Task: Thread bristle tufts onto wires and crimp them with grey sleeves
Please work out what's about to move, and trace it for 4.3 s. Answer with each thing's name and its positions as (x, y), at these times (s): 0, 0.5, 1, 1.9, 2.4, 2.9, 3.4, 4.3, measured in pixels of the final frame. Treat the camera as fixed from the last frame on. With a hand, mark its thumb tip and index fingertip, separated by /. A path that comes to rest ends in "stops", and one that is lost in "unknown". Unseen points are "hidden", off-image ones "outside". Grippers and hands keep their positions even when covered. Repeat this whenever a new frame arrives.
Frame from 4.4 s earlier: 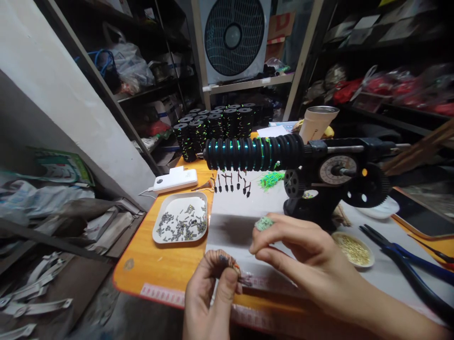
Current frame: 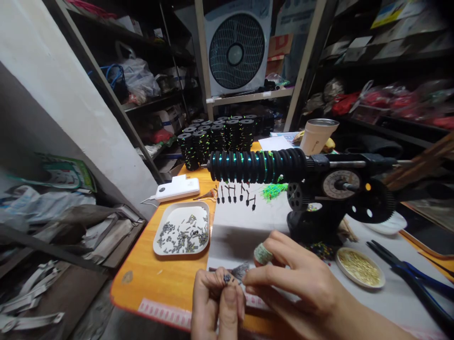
slim dark-tipped tool with white handle: hidden hidden (200, 282) hidden hidden (229, 283) (223, 293) (169, 233)
right hand: (258, 276)/(252, 295) (257, 271)/(248, 282) (263, 280)/(251, 292) (273, 269)/(257, 276) (260, 272)/(252, 284) (263, 280)/(256, 296) (252, 298)/(254, 304) (273, 279)/(258, 295)

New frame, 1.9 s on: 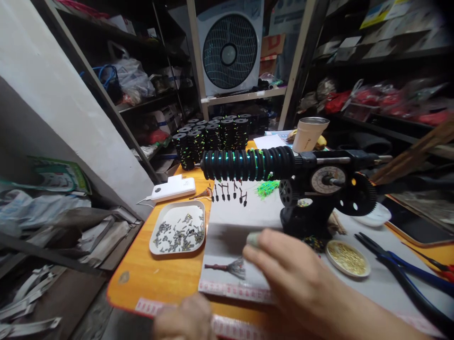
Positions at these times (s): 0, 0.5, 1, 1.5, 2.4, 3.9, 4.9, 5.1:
slim dark-tipped tool with white handle: hidden hidden (222, 277) (216, 287) (164, 232) (227, 277) stops
right hand: (262, 262)/(248, 270) (251, 265)/(243, 277) (254, 273)/(247, 288) (244, 291)/(246, 296) (262, 272)/(249, 287) (257, 286)/(246, 287) (262, 279)/(263, 293) (262, 277)/(262, 291)

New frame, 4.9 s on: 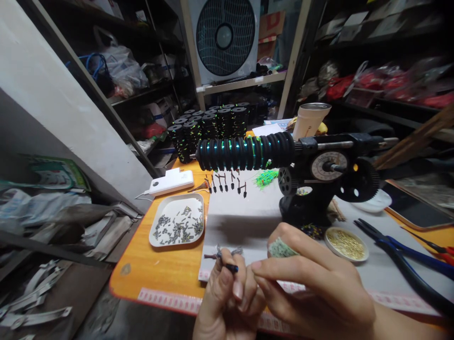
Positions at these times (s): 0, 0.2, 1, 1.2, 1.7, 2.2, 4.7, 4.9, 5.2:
slim dark-tipped tool with white handle: (227, 265) (227, 266) (214, 279) (209, 285) (206, 271) (223, 263) hidden (225, 258) (233, 257)
left hand: (230, 266)/(232, 262) (230, 267)/(230, 264) (242, 273)/(228, 265) (240, 274)/(226, 271) (228, 262)/(223, 272) (243, 257)/(245, 262) unknown
right hand: (260, 268)/(260, 281) (259, 266)/(260, 280) (242, 304)/(231, 256) (243, 309)/(233, 262) (243, 279)/(236, 276) (260, 256)/(254, 258) (245, 271)/(242, 282) (245, 257)/(247, 272) (239, 252)/(239, 264)

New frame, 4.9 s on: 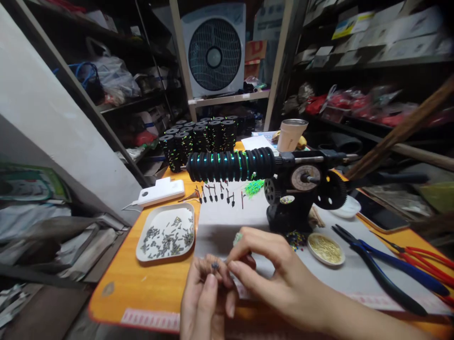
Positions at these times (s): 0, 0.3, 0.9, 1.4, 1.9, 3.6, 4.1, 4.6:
slim dark-tipped tool with white handle: (214, 269) (222, 268) (201, 266) (207, 272) (208, 267) (184, 281) (185, 280) (187, 278)
left hand: (216, 271)/(223, 278) (225, 270)/(229, 271) (209, 269)/(215, 283) (213, 275)/(217, 290) (214, 268)/(221, 289) (192, 273)/(189, 287) unknown
right hand: (233, 267)/(235, 283) (227, 263)/(227, 275) (236, 255)/(234, 269) (238, 253)/(238, 267) (238, 251)/(238, 265) (249, 258)/(244, 266) (247, 242)/(231, 250) (249, 204)/(248, 211)

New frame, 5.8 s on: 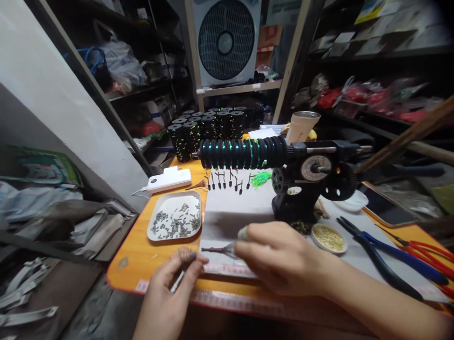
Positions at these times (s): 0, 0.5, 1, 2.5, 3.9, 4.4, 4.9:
slim dark-tipped tool with white handle: (181, 272) (207, 253) (220, 264) (212, 274) hidden hidden (212, 293)
grey wire tuft with dark red stem: (223, 250) (226, 239) (241, 247) (230, 260) hidden hidden (235, 289)
left hand: (208, 259)/(207, 261) (225, 241)/(224, 246) (244, 247)/(232, 248) (229, 255)/(226, 261) unknown
right hand: (245, 252)/(240, 260) (245, 230)/(243, 238) (243, 240)/(245, 251) (242, 250)/(243, 265) (240, 261)/(241, 277) (242, 269)/(249, 286) (245, 252)/(239, 264)

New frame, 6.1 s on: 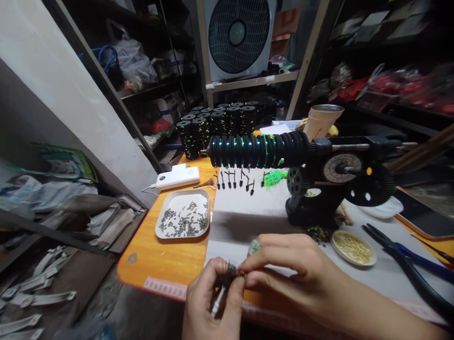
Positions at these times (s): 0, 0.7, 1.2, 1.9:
slim dark-tipped tool with white handle: (222, 291) (189, 291) (212, 264) (245, 247)
grey wire tuft with dark red stem: (242, 274) (215, 269) hidden hidden
left hand: (240, 273)/(237, 286) (202, 265)/(199, 274) (235, 255)/(228, 243) (248, 249)/(253, 256)
right hand: (247, 275)/(243, 280) (267, 244)/(261, 254) (256, 250)/(258, 258) (253, 243)/(249, 249)

